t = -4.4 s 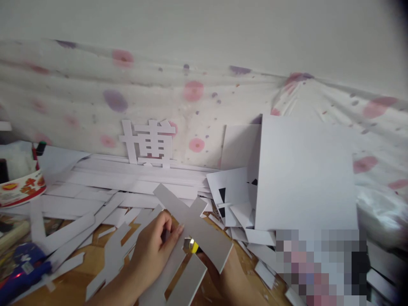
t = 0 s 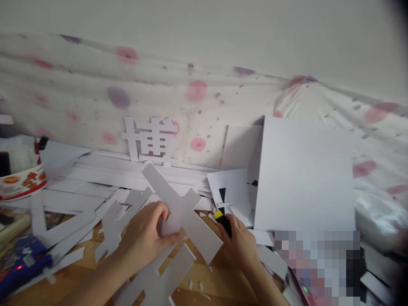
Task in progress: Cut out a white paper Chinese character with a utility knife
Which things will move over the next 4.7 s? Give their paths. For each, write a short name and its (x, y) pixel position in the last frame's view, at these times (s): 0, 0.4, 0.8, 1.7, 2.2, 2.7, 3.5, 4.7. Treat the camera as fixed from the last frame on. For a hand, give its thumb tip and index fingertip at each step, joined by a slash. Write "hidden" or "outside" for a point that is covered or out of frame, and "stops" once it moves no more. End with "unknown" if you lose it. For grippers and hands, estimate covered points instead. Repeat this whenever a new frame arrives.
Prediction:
white Chinese character cutout: (159, 257) (156, 255) (154, 196) (191, 210) (205, 194) (188, 210) (186, 204) (186, 205)
yellow and black utility knife: (223, 223) (221, 225) (223, 225) (229, 243) (244, 236) (226, 245) (198, 269) (203, 267)
left hand: (180, 230)/(161, 223) (169, 226)/(165, 220) (156, 221)/(165, 216) (174, 223)/(180, 214) (192, 234)/(178, 239) (190, 235)/(190, 231) (182, 231)/(184, 231) (184, 231)/(188, 235)
right hand: (222, 223)/(223, 218) (226, 226)/(225, 223) (223, 229)/(223, 221) (218, 230)/(221, 223) (236, 220)/(239, 214) (215, 240)/(214, 224) (199, 272)/(198, 263) (199, 265)/(201, 262)

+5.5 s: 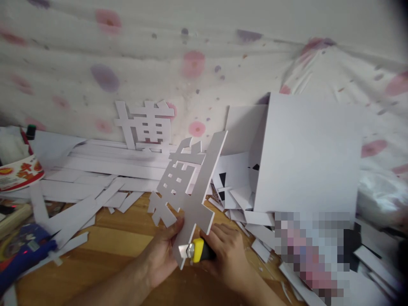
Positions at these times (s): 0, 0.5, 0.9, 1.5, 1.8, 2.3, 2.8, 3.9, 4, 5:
yellow and black utility knife: (202, 250) (203, 249) (205, 247) (206, 244) (206, 248) (211, 240) (210, 241) (210, 241) (214, 236) (207, 245)
right hand: (199, 247)/(200, 244) (197, 248)/(202, 246) (204, 243)/(205, 243) (205, 242)/(208, 244) (206, 244)/(206, 243) (214, 237)/(211, 237) (212, 238)/(211, 240) (214, 236)/(212, 237) (216, 233)/(214, 235) (210, 245)/(206, 242)

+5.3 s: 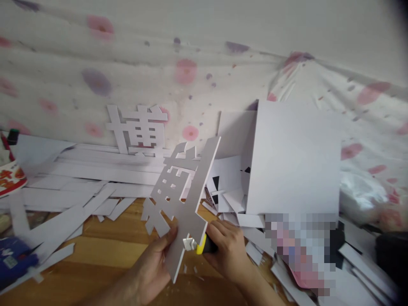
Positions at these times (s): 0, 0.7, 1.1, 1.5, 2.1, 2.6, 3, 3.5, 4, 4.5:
right hand: (210, 242)/(206, 242) (212, 241)/(207, 240) (208, 251)/(201, 245) (209, 244)/(205, 243) (210, 240)/(208, 241) (212, 240)/(209, 239) (209, 242)/(205, 243) (211, 243)/(206, 240) (210, 240)/(206, 238) (207, 253)/(194, 238)

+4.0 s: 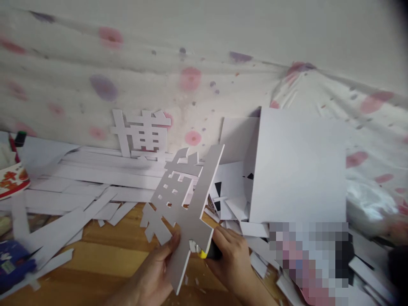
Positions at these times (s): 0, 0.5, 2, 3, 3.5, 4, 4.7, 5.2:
white Chinese character cutout: (182, 206) (179, 205) (172, 201) (172, 196) (159, 209) (175, 192) stops
yellow and black utility knife: (208, 251) (209, 255) (209, 251) (197, 279) (209, 249) (201, 271) stops
left hand: (180, 235)/(183, 233) (178, 228)/(184, 226) (175, 226)/(178, 221) (175, 222)/(176, 222) (186, 235)/(182, 232) (181, 234)/(177, 242) (184, 237)/(179, 248) (184, 236)/(180, 249)
right hand: (213, 250)/(209, 247) (210, 263)/(197, 247) (202, 245)/(204, 251) (186, 282)/(185, 267) (196, 248)/(197, 248) (204, 277)/(197, 263) (207, 272)/(205, 268) (209, 275)/(206, 270)

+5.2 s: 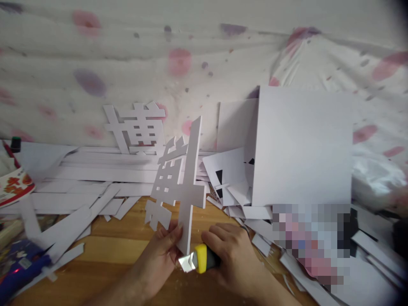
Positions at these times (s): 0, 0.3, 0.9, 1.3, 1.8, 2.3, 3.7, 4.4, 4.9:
white Chinese character cutout: (176, 184) (175, 183) (175, 184) (174, 185) (175, 186) (175, 186) (179, 189) (177, 186) (154, 182)
yellow and black utility knife: (205, 258) (206, 254) (209, 248) (205, 257) (209, 247) (214, 240) (213, 242) (220, 230) (218, 234)
left hand: (184, 225)/(181, 237) (184, 226)/(179, 238) (183, 227)/(177, 238) (183, 227)/(175, 239) (185, 228)/(179, 233) (186, 228)/(182, 232) (188, 231)/(184, 237) (187, 230)/(183, 236) (179, 218)/(175, 216)
right hand: (212, 259)/(209, 254) (209, 254)/(209, 250) (212, 246)/(211, 245) (211, 255)/(208, 254) (218, 247)/(212, 244) (216, 243)/(213, 240) (219, 244)/(215, 241) (221, 233)/(216, 228) (215, 241)/(206, 233)

